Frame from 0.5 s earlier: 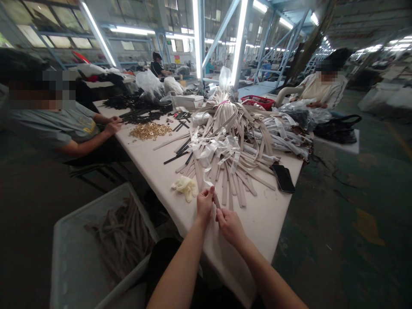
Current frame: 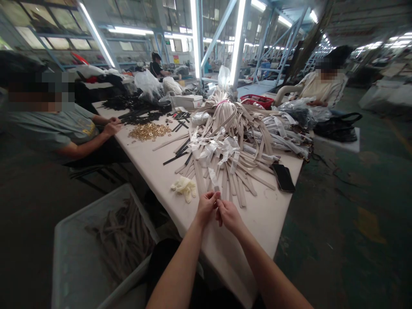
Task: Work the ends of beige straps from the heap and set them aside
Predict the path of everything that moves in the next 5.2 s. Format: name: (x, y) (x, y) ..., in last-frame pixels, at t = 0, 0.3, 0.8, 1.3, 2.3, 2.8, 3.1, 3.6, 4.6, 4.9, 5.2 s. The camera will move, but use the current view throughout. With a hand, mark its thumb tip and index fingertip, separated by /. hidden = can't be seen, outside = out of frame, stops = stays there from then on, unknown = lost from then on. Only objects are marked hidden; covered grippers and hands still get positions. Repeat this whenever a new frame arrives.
beige strap: (219, 204) (218, 205) (216, 206) (217, 207) (220, 214) (221, 212) (219, 212) (229, 207) (242, 208) (228, 210) (221, 217)
clear plastic sleeve: (212, 174) (207, 175) (204, 175) (204, 175) (206, 173) (207, 170) (205, 170) (211, 173) (217, 181) (214, 173) (208, 169)
left hand: (219, 193)/(217, 200) (214, 191)/(214, 195) (212, 191)/(212, 196) (215, 193)/(214, 201) (218, 200)/(216, 209) (221, 202)/(217, 212) (216, 198)/(214, 206) (233, 207)/(230, 216) (246, 221)/(246, 231) (212, 173)/(218, 178) (204, 145)/(206, 144)
right hand: (217, 201)/(216, 212) (218, 208)/(216, 217) (217, 210)/(214, 219) (217, 211)/(214, 219) (218, 213)/(214, 220) (219, 211)/(214, 219) (218, 217)/(215, 224) (231, 211)/(224, 213) (247, 212)/(239, 211) (236, 219)/(232, 219) (230, 227)/(226, 227)

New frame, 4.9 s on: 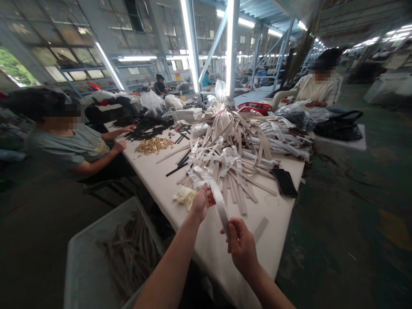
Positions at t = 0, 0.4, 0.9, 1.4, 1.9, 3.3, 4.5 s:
beige strap: (224, 218) (217, 225) (215, 220) (220, 212) (209, 217) (211, 217) (207, 205)
clear plastic sleeve: (209, 182) (204, 178) (198, 187) (205, 187) (196, 185) stops
left hand: (208, 183)/(215, 187) (201, 156)/(203, 155) (191, 146)/(183, 147) (190, 168)/(190, 169) (205, 200)/(210, 205) (208, 204)/(212, 209) (200, 189)/(202, 188)
right hand: (230, 227)/(228, 227) (226, 236)/(223, 235) (224, 230)/(222, 233) (226, 219)/(224, 220) (212, 224)/(210, 226) (215, 228)/(215, 239) (217, 222)/(217, 229)

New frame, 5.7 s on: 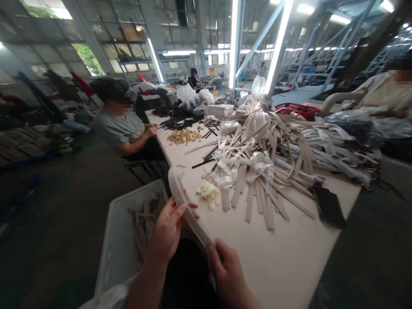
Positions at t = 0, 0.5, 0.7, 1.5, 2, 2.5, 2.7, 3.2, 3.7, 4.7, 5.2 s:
beige strap: (187, 214) (131, 216) (115, 213) hidden hidden hidden hidden hidden hidden hidden hidden
clear plastic sleeve: (180, 199) (128, 216) (117, 209) hidden hidden hidden hidden hidden hidden hidden hidden
beige strap: (225, 196) (225, 196) (225, 196) (225, 196) (225, 193) (228, 200) (235, 200) (274, 255) (246, 234) (252, 236) (244, 226)
clear plastic sleeve: (227, 179) (227, 179) (227, 179) (227, 179) (227, 179) (223, 179) (223, 178) (228, 177) (228, 178) (229, 192) (231, 195)
left hand: (188, 207)/(187, 194) (113, 219)/(112, 216) (119, 203)/(119, 201) (145, 227)/(143, 225) (216, 204)/(219, 200) (222, 203)/(228, 193) (219, 192)/(226, 183) (224, 176)/(225, 179) (224, 186)/(227, 188) (210, 149)/(208, 145) (235, 182)/(229, 170)
right hand: (209, 248)/(207, 261) (174, 289)/(172, 285) (185, 284)/(183, 284) (184, 278)/(181, 276) (224, 198)/(229, 198) (236, 214)/(230, 210) (248, 220)/(243, 216) (305, 209)/(304, 211) (232, 212)/(233, 217) (249, 219)/(249, 221) (242, 220)/(244, 222)

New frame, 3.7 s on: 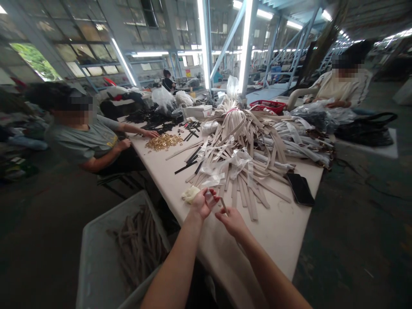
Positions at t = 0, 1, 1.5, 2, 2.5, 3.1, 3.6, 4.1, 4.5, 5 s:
beige strap: (233, 232) (238, 233) (231, 224) (231, 224) (231, 221) (225, 216) (226, 214) (225, 221) (223, 214) (223, 212)
clear plastic sleeve: (212, 179) (214, 193) (217, 195) (212, 189) (210, 191) (215, 189) (215, 186) (214, 185) stops
left hand: (208, 188)/(210, 189) (189, 153)/(187, 149) (217, 182)/(211, 171) (203, 159)/(202, 158) (194, 152)/(195, 156) (220, 213)/(223, 221) (215, 202)/(216, 205) (216, 202)/(217, 209) (219, 202)/(222, 205) (217, 199)/(216, 202)
right hand: (216, 213)/(219, 217) (233, 217)/(233, 219) (227, 218)/(229, 220) (228, 223)/(228, 224) (226, 218)/(230, 224) (221, 214)/(222, 220) (229, 212)/(221, 218) (223, 214)/(223, 219) (218, 204)/(218, 209) (225, 209)/(222, 215)

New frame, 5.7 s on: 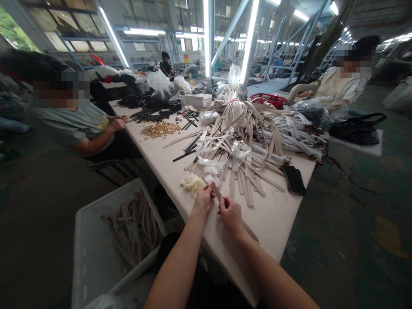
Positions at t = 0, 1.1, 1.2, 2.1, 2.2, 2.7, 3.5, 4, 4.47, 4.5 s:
beige strap: (222, 203) (224, 201) (224, 201) (223, 200) (222, 199) (221, 198) (221, 197) (221, 195) stops
clear plastic sleeve: (210, 172) (215, 169) (214, 169) (217, 167) (214, 172) (210, 173) (202, 171) (199, 171) stops
left hand: (215, 183)/(214, 188) (224, 192)/(222, 198) (221, 190)/(219, 196) (224, 193)/(222, 200) (222, 192)/(221, 199) (221, 194)/(221, 199) (219, 190)/(219, 194) stops

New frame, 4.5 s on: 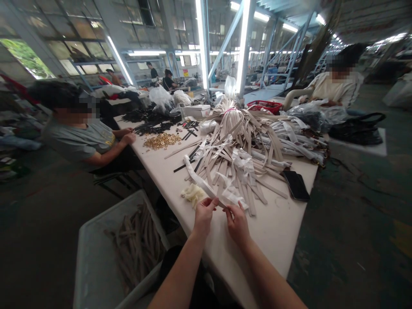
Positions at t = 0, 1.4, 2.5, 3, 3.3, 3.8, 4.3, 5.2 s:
beige strap: (220, 203) (215, 194) (222, 198) (223, 176) (204, 150) (188, 172) (130, 279) (120, 253)
clear plastic sleeve: (198, 179) (199, 178) (214, 184) (219, 173) (204, 150) (188, 172) (130, 279) (120, 253)
left hand: (218, 199)/(217, 202) (224, 201)/(224, 204) (206, 174)/(210, 168) (189, 162)/(191, 160) (214, 179)/(215, 184) (181, 204)/(182, 205) (119, 258)/(128, 253) (128, 242)/(124, 238)
right hand: (228, 210)/(223, 209) (228, 211)/(226, 217) (234, 225)/(233, 231) (250, 225)/(244, 232) (228, 195)/(224, 200) (216, 217)/(214, 227) (147, 300)/outside (164, 297)/(160, 291)

